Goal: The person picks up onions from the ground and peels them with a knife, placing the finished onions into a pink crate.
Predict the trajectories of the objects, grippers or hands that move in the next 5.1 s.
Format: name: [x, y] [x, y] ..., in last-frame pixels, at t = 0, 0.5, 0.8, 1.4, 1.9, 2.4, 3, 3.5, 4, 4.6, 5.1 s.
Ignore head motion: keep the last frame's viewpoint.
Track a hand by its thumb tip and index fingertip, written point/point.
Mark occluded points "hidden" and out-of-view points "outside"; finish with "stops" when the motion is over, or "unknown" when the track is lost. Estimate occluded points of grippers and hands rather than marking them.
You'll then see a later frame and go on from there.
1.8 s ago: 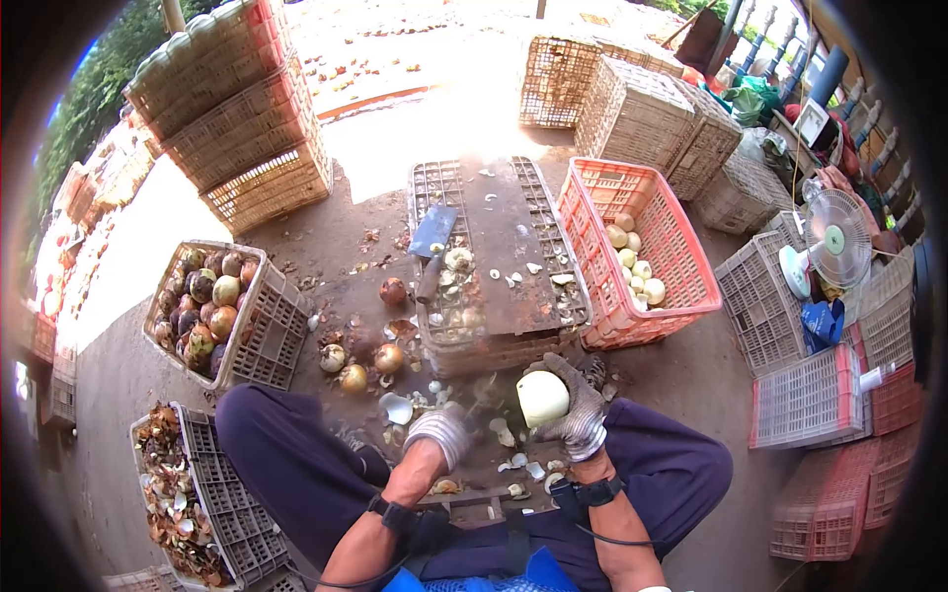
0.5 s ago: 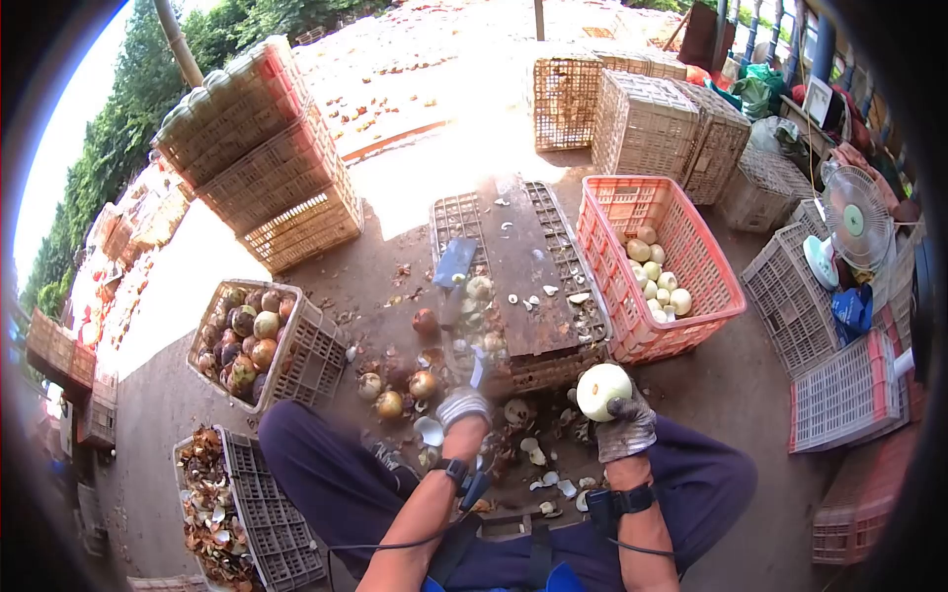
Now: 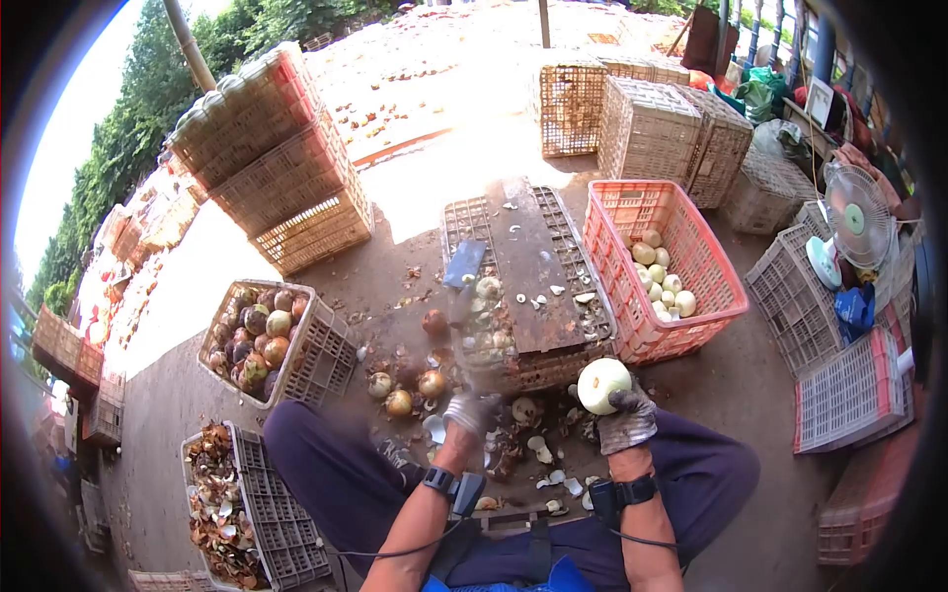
peeled white onion: [604, 385] [592, 382] [586, 380] [573, 389] [567, 391] [571, 390] [580, 386] [585, 391] [578, 398] [560, 414] [552, 438]
small paring knife: [465, 373] [469, 380] [465, 392] [546, 412] [554, 413] [557, 414] [565, 412] [567, 410] [556, 413] [536, 406] [528, 429]
left hand: [500, 407]/[499, 399] [495, 413]/[491, 398] [467, 408]/[475, 411] [537, 447]/[526, 436] [545, 444]/[532, 439] [545, 445]/[534, 443] [548, 441]/[544, 436] [544, 431]/[543, 428] [535, 427]/[532, 418] [517, 397]/[518, 390] [502, 436]/[503, 429]
right hand: [614, 398]/[612, 365] [604, 392]/[598, 367] [611, 374]/[583, 365] [575, 408]/[570, 380] [577, 410]/[568, 378] [570, 415]/[572, 377] [581, 405]/[575, 393] [585, 402]/[585, 383] [586, 415]/[575, 386] [592, 413]/[543, 396] [565, 444]/[533, 429]

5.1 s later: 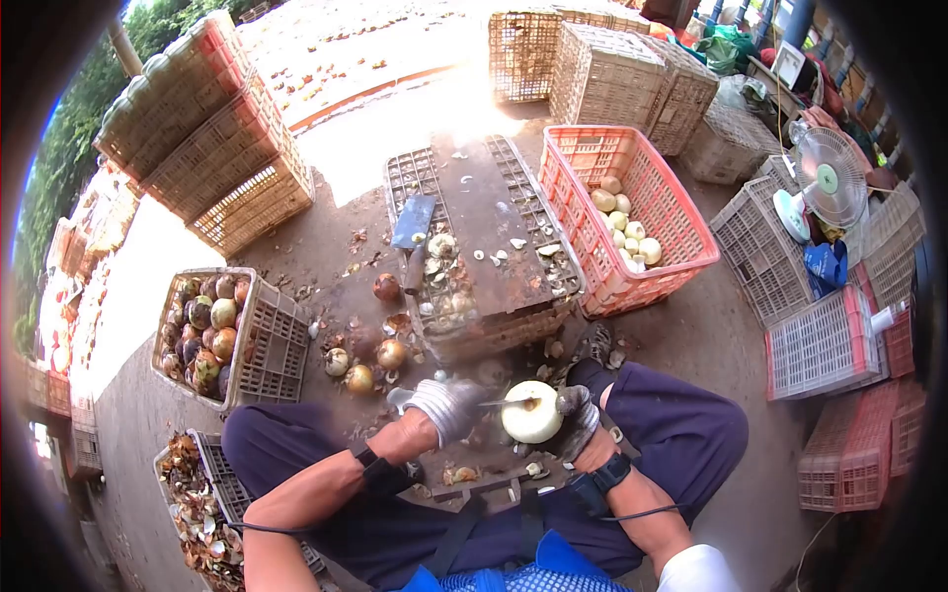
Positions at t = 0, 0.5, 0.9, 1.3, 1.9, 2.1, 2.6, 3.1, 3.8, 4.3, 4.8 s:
peeled white onion: [532, 411] [539, 406] [535, 404] [541, 376] [544, 362] [536, 350] [507, 289] [516, 268] stops
small paring knife: [504, 404] [511, 390] [478, 369] [492, 389] [498, 372] [492, 346] [458, 299] [489, 284] [498, 282] stops
left hand: [476, 414]/[476, 406] [507, 430]/[501, 419] [489, 412]/[482, 406] [492, 421]/[487, 412] [496, 412]/[489, 400] [501, 397]/[486, 379] [473, 344]/[471, 334] [499, 321]/[493, 315] [501, 316]/[492, 306] [504, 314]/[493, 314] [510, 303]/[502, 309]
right hand: [547, 419]/[509, 402] [580, 392]/[522, 385] [543, 416]/[520, 384] [555, 399]/[534, 360] [546, 397]/[541, 339] [528, 380]/[534, 327] [516, 313]/[513, 272] [511, 278]/[527, 257] [510, 277]/[530, 262] [507, 273]/[528, 259] [506, 271]/[525, 256]

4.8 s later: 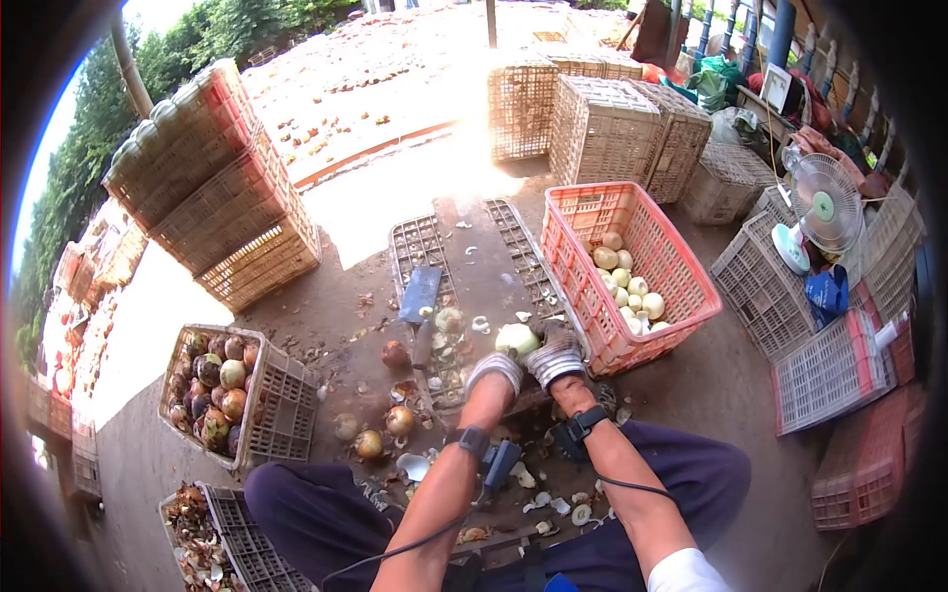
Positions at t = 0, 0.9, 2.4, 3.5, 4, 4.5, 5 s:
peeled white onion: [515, 342] [525, 345] [527, 407] [560, 429] [555, 442] [566, 430] [561, 429]
small paring knife: [508, 351] [520, 348] [497, 391] [553, 445] [544, 454] [544, 449] [538, 441]
cut onion half: hidden [511, 343] [493, 349] stops
left hand: [516, 377]/[509, 382] [510, 407]/[508, 408] [542, 437]/[510, 396] [532, 470]/[529, 459] [522, 479]/[511, 467] [517, 463]/[508, 452] [512, 467]/[504, 458]
right hand: [512, 347]/[530, 331] [534, 358]/[542, 333] [526, 423]/[533, 390] [551, 452]/[561, 405] [554, 447]/[554, 422] [568, 445]/[560, 413] [559, 447]/[554, 416]

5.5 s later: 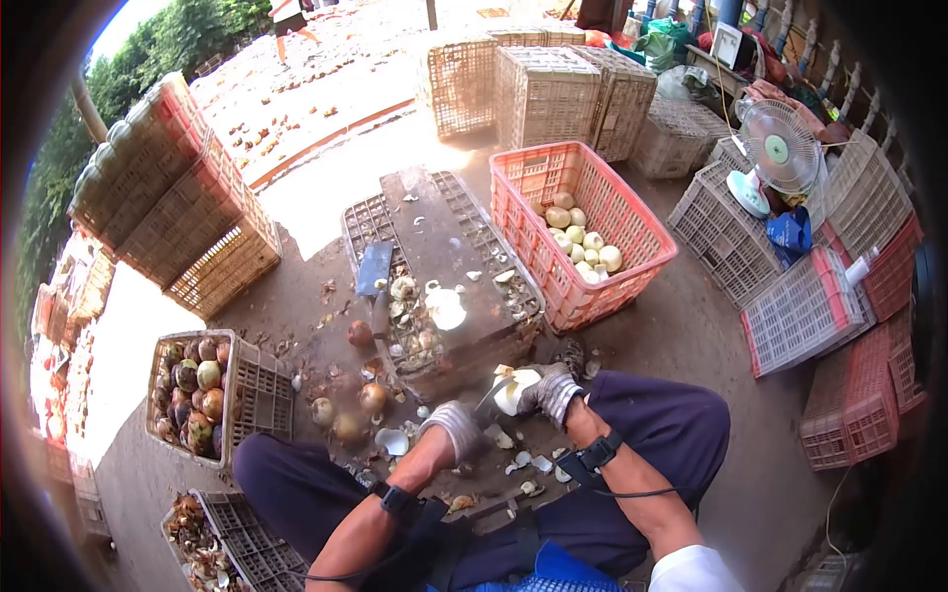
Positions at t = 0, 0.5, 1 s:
small paring knife: [489, 394] [458, 410] [496, 418]
left hand: [489, 441]/[483, 430] [448, 428]/[445, 421] [463, 441]/[460, 436]

